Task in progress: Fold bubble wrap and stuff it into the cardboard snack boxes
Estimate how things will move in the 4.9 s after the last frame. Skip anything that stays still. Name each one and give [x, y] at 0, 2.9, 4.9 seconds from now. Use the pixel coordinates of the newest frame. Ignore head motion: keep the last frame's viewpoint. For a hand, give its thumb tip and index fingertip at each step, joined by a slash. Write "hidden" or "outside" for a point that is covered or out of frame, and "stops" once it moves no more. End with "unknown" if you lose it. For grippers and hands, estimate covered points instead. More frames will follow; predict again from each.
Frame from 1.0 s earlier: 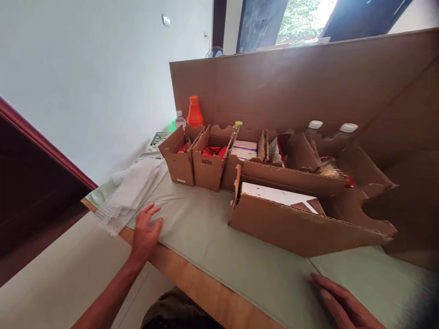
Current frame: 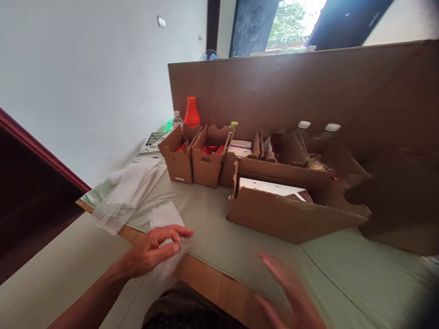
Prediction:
bubble wrap sheet: [166, 236] [187, 242] [209, 247]
bubble wrap sheet: [127, 194] [125, 191] [161, 206]
left hand: [180, 244]/[178, 253] [115, 183]/[120, 185] [171, 216]/[171, 221]
right hand: [263, 297]/[261, 263] [218, 244]/[218, 247] [218, 233]/[226, 233]

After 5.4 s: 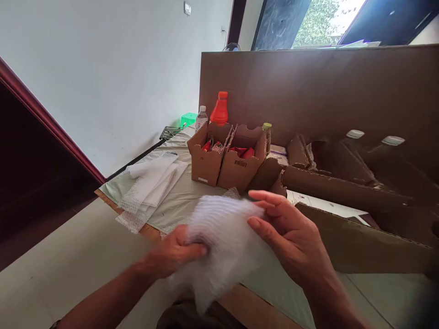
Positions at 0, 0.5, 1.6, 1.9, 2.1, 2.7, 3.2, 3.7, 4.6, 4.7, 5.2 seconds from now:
bubble wrap sheet: [221, 242] [208, 244] outside outside [269, 297] [263, 302] [271, 311] outside outside outside [310, 324]
bubble wrap sheet: [199, 270] [200, 269] outside outside [244, 322] [241, 315] [251, 319] hidden hidden hidden hidden
left hand: [206, 248]/[212, 247] [143, 168]/[140, 164] [265, 301]/[263, 305] [286, 297]/[278, 294] [262, 263]/[251, 255] [236, 248]/[234, 248] [227, 250]/[216, 247] [229, 291]/[211, 284] [221, 264]/[214, 250] [222, 267]/[214, 262] [239, 258]/[234, 240]
right hand: [251, 215]/[248, 197] [270, 261]/[268, 255] outside outside outside outside [367, 310]/[363, 316] outside outside outside outside

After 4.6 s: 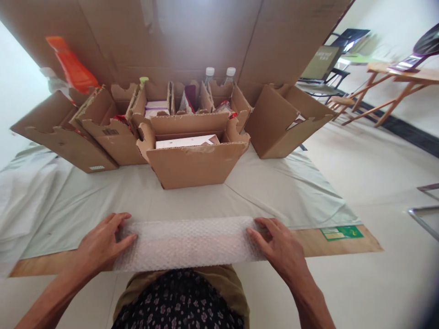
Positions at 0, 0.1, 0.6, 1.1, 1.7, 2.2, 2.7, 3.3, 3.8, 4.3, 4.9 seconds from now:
bubble wrap sheet: [190, 243] [189, 243] [202, 224] [204, 220] [203, 222] [204, 223] [218, 219] [230, 228] [235, 220] stops
left hand: [134, 231]/[130, 223] [134, 232]/[130, 233] [142, 217]/[141, 204] [193, 242]/[193, 216] [168, 246]/[176, 233] [158, 222]/[159, 220] [172, 230]/[170, 219] [196, 246]/[203, 235] [189, 251]/[205, 227] [210, 240]/[214, 219] [204, 249]/[220, 233]
right hand: [249, 228]/[253, 224] [245, 227]/[247, 227] [260, 211]/[265, 198] [204, 229]/[201, 212] [239, 237]/[231, 223] [242, 232]/[231, 228] [264, 211]/[253, 210] [243, 268]/[232, 251] [236, 265]/[227, 257] [244, 268]/[250, 253] [234, 259]/[226, 250]

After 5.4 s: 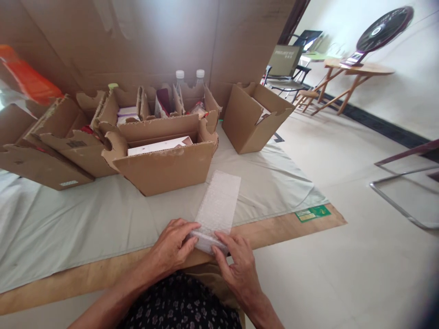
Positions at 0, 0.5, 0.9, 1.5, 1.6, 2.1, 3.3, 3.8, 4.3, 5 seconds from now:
bubble wrap sheet: [215, 216] [217, 214] [218, 215] [218, 211] [218, 213] [217, 208] [206, 215] [203, 215] [185, 229] [207, 142]
left hand: [193, 237]/[202, 228] [197, 237]/[202, 226] [198, 236]/[206, 231] [201, 238]/[209, 229] [203, 234]/[209, 230] [204, 230]/[210, 216] [198, 224]/[202, 217] [179, 219]/[170, 206] [189, 230]/[195, 218] [183, 232]/[183, 217]
right hand: [219, 245]/[215, 235] [220, 252]/[214, 241] [224, 248]/[219, 236] [227, 242]/[219, 234] [228, 242]/[224, 230] [229, 233]/[220, 223] [217, 230]/[215, 213] [219, 221]/[215, 212] [198, 245]/[203, 214] [221, 147]/[218, 140]

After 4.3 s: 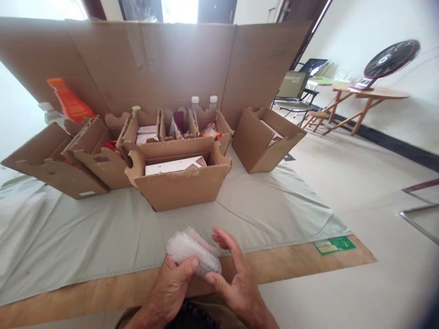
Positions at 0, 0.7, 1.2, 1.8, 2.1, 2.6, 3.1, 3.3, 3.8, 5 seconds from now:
cardboard box with white and brown carton: [179, 177] [179, 177] [179, 177] [179, 177] [179, 177] [179, 177] [179, 177] [179, 177] [180, 174] [253, 186]
bubble wrap sheet: [193, 253] [220, 167] [209, 143] [218, 155] [205, 158] [208, 160] [213, 161] stops
left hand: [199, 255]/[204, 242] [190, 255]/[191, 238] [192, 260]/[199, 251] [192, 261]/[199, 255] [192, 261]/[199, 255] [191, 260]/[198, 255] [185, 257]/[192, 247] [158, 225]/[153, 209] [162, 200]/[155, 187] [216, 191]/[208, 173]
right hand: [206, 273]/[213, 238] [235, 174]/[232, 167] [219, 137]/[218, 137] [226, 145]/[226, 148] [208, 153]/[212, 151] [208, 156]/[210, 159] [216, 145]/[214, 149] [239, 158]/[236, 156] [204, 186]/[210, 174] [263, 221]/[277, 212]

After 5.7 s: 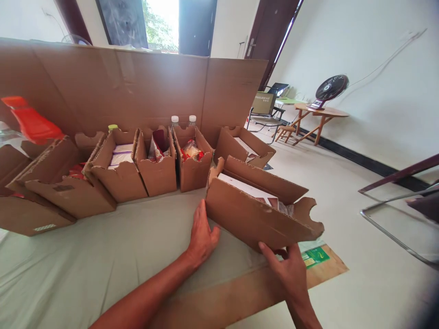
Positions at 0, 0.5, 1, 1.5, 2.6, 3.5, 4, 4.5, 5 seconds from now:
cardboard box with white and brown carton: [255, 208] [249, 192] [240, 182] [225, 165] [218, 161] stops
cardboard box with red snack bag: [193, 160] [193, 160] [193, 160] [193, 160] [190, 159] [241, 258] [168, 262] [172, 253] [175, 252]
left hand: [215, 225]/[202, 198] [225, 220]/[219, 197] [224, 222]/[219, 195] [221, 220]/[219, 195] [218, 239]/[213, 211] [193, 242]/[186, 209] [121, 266]/[116, 246] [134, 265]/[128, 250] [134, 265]/[128, 249]
right hand: [260, 239]/[272, 237] [250, 235]/[262, 219] [239, 233]/[247, 213] [224, 208]/[223, 193] [190, 169]/[187, 164] unknown

